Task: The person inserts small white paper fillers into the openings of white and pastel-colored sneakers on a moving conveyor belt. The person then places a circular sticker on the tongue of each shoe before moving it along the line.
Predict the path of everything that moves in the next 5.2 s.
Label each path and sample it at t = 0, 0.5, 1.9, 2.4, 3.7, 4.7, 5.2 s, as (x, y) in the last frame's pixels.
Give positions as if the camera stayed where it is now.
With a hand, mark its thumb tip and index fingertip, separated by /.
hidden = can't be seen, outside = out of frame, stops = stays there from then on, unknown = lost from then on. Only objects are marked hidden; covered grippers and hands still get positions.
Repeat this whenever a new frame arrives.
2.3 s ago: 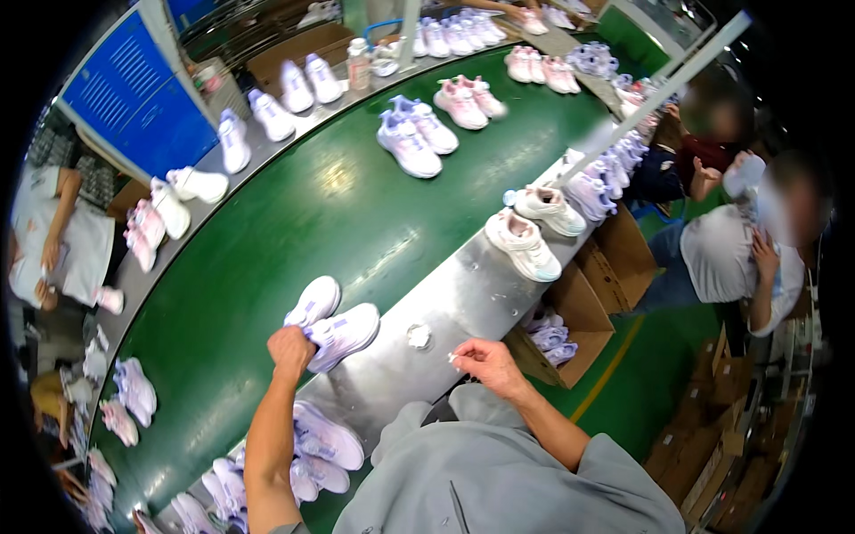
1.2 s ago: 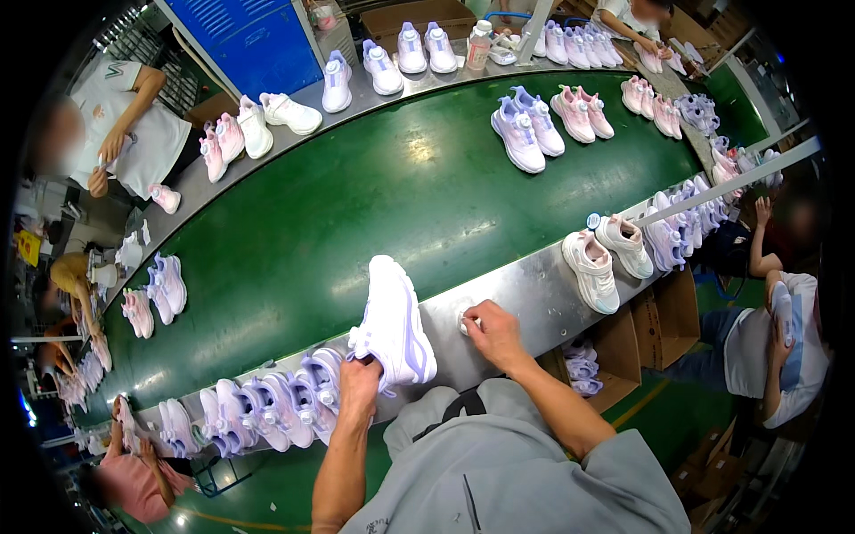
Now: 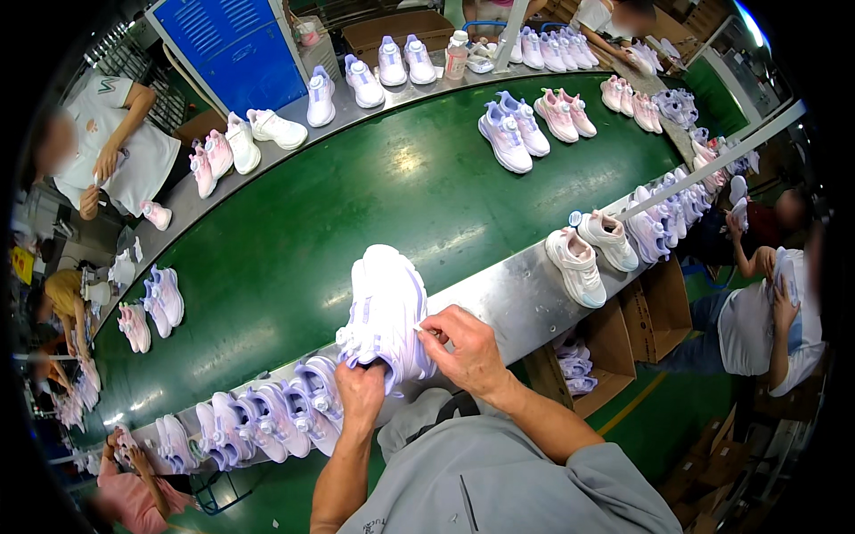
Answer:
pair of white and lavender sneakers: (387, 315) (396, 323) (396, 308) (401, 310) (376, 336) (389, 365) (391, 368)
small white wad: (419, 330) (436, 297) (430, 362) (435, 344) (481, 283) (394, 355) (399, 361)
left hand: (380, 358)/(382, 342) (381, 367)/(385, 353) (385, 345)/(384, 342) (393, 343)/(394, 342) (351, 364)/(353, 350) (362, 393)/(360, 388) (359, 399)/(352, 400)
right hand: (423, 336)/(427, 328) (437, 303)/(442, 297) (433, 364)/(435, 358) (439, 349)/(440, 343) (481, 295)/(485, 290) (403, 360)/(401, 352) (408, 365)/(407, 360)

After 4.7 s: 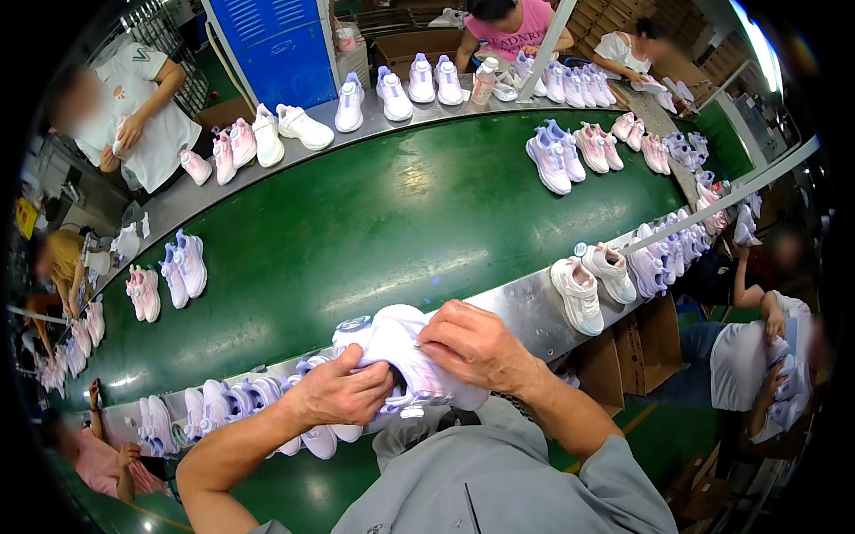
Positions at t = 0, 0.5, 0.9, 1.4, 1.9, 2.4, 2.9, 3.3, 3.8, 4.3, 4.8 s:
pair of white and lavender sneakers: (407, 358) (409, 361) (417, 371) (405, 373) (380, 370) (358, 364) (344, 354) (350, 360) (350, 360) (353, 353) (372, 239)
small white wad: (421, 344) (426, 351) (417, 336) (402, 338) (414, 374) (422, 382) (411, 383) (379, 365) (353, 353) (353, 322) (421, 363)
left hand: (377, 384)/(376, 378) (372, 390)/(367, 390) (370, 400)/(368, 396) (355, 396)/(356, 390) (334, 389)/(335, 388) (309, 375)/(310, 377) (297, 366)/(300, 363) (303, 374)/(303, 372) (313, 380)/(314, 375) (306, 366)/(313, 356) (351, 226)/(351, 224)
right hand: (428, 351)/(428, 342) (434, 356)/(434, 350) (425, 340)/(426, 336) (411, 339)/(410, 333) (422, 377)/(420, 370) (426, 388)/(426, 382) (416, 390)/(416, 384) (384, 371)/(383, 364) (358, 357)/(358, 351) (360, 331)/(363, 328) (421, 365)/(424, 363)

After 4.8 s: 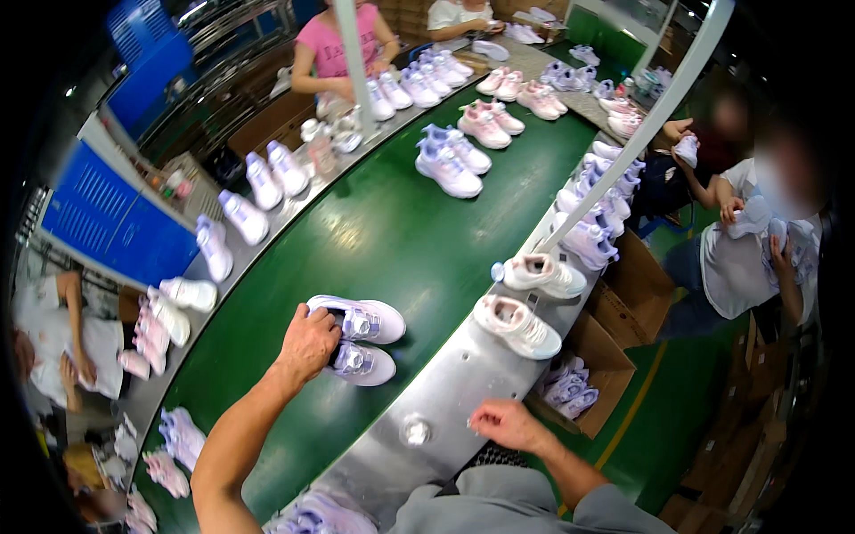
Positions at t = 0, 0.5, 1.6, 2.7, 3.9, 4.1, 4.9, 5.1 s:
pair of white and lavender sneakers: (358, 339) (437, 212) (440, 205) stops
small white wad: (472, 423) (511, 414) (467, 438) (507, 433) (494, 434) (491, 432) (480, 427) (455, 429)
left hand: (332, 340)/(331, 338) (412, 213)/(408, 213) outside unknown
right hand: (473, 425)/(475, 421) (510, 413)/(511, 413) (468, 439)/(470, 438) (508, 433)/(507, 433) (492, 441)/(491, 440) (491, 438)/(488, 437) (484, 430)/(484, 428) (460, 430)/(457, 426)

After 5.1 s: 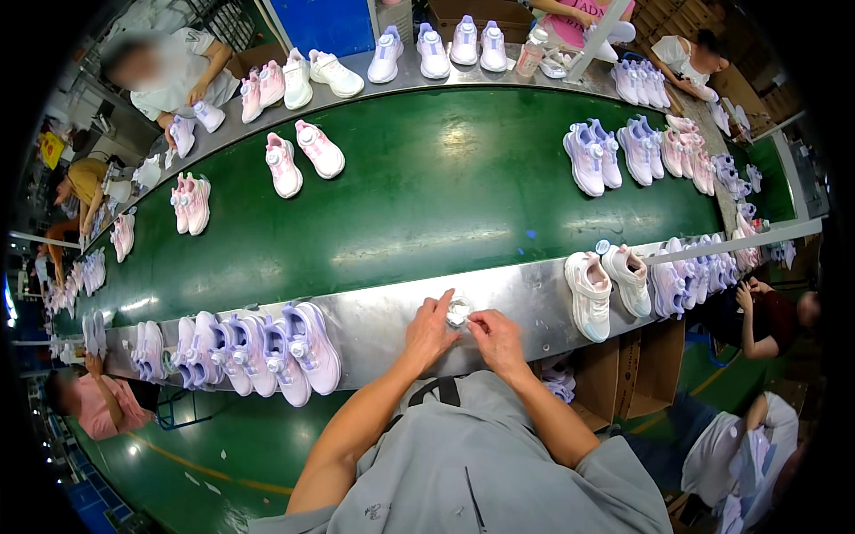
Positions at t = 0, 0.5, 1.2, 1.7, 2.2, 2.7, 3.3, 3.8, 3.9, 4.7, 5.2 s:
pair of white and pink sneakers: (302, 156) (302, 156) (302, 156) (315, 163) (338, 162) (347, 183) (346, 188) (379, 207) (376, 222) (379, 266) (378, 271)
small white wad: (468, 320) (477, 319) (490, 317) (493, 329) (486, 326) (491, 324) (486, 323) (487, 289) (479, 269) (412, 286) (413, 286)
left hand: (455, 331)/(450, 297) (459, 320)/(463, 297) (443, 321)/(441, 283) (294, 173)/(297, 142) (326, 159)/(331, 142) (323, 189)/(329, 182) (322, 209)/(316, 196) (363, 231)/(359, 233) (367, 250)/(369, 249) (376, 308)/(377, 293) (374, 313)/(375, 299)
right hand: (471, 325)/(471, 320) (460, 314)/(456, 309) (493, 319)/(494, 317) (499, 331)/(498, 326) (491, 328)/(491, 325) (495, 326)/(495, 323) (492, 324)/(492, 323) (490, 291)/(489, 288) (482, 274)/(480, 270) (415, 290)/(415, 277) (414, 289)/(417, 282)

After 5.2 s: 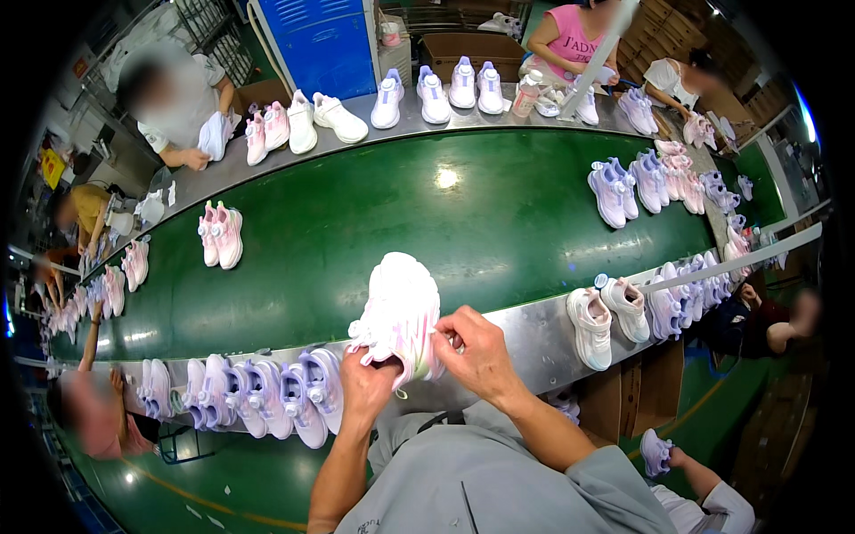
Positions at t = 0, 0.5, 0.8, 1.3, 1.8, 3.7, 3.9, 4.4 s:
pair of white and pink sneakers: (399, 318) (405, 324) (407, 329) (403, 318) (406, 306) (409, 317) (408, 316) (412, 334)
small white wad: (436, 332) (443, 308) (443, 289) (433, 361) (433, 357) (438, 365) (436, 370) (475, 319)
right hand: (436, 335)/(439, 328) (444, 313)/(448, 306) (446, 294)/(448, 288) (439, 363)/(441, 358) (442, 362)/(441, 359) (444, 374)/(446, 370) (443, 378)/(443, 376) (477, 329)/(481, 324)

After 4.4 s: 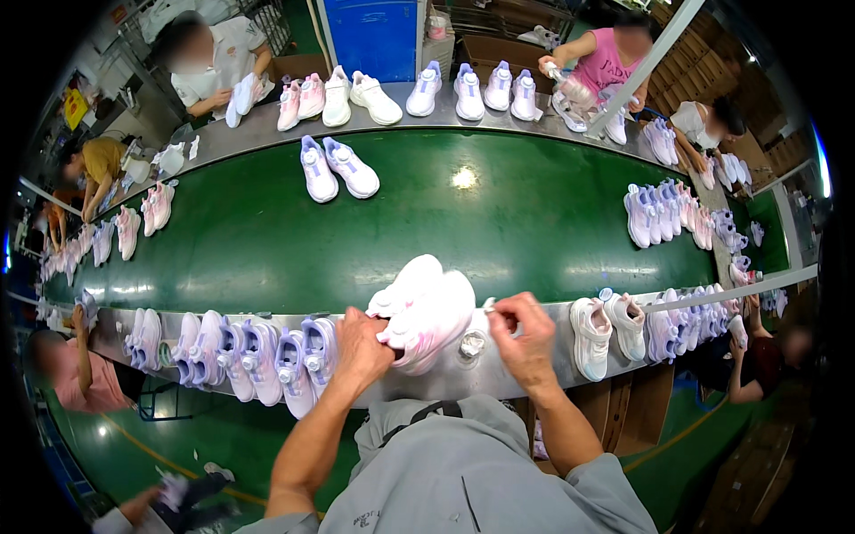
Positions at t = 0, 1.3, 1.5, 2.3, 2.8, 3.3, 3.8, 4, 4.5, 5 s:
pair of white and pink sneakers: (423, 314) (416, 363) (422, 367) (429, 366) (421, 349) (410, 335) (400, 323) (403, 331) (423, 355) (429, 319)
small white wad: (490, 306) (425, 347) (442, 357) (428, 321) (439, 336) (468, 347) (470, 352) (463, 344) (460, 324) (457, 305)
left hand: (394, 338)/(392, 328) (374, 382)/(381, 368) (372, 384)/(382, 373) (382, 376)/(383, 365) (375, 350)/(383, 337) (357, 334)/(362, 324) (348, 317)/(355, 310) (347, 316)/(360, 315) (378, 350)/(388, 334) (384, 316)/(393, 300)
right hand: (491, 316)/(495, 311) (436, 350)/(436, 343) (448, 360)/(449, 353) (438, 325)/(436, 318) (451, 341)/(450, 333) (473, 352)/(470, 345) (473, 357)/(473, 349) (467, 349)/(468, 342) (426, 310)/(426, 304) (464, 313)/(463, 308)

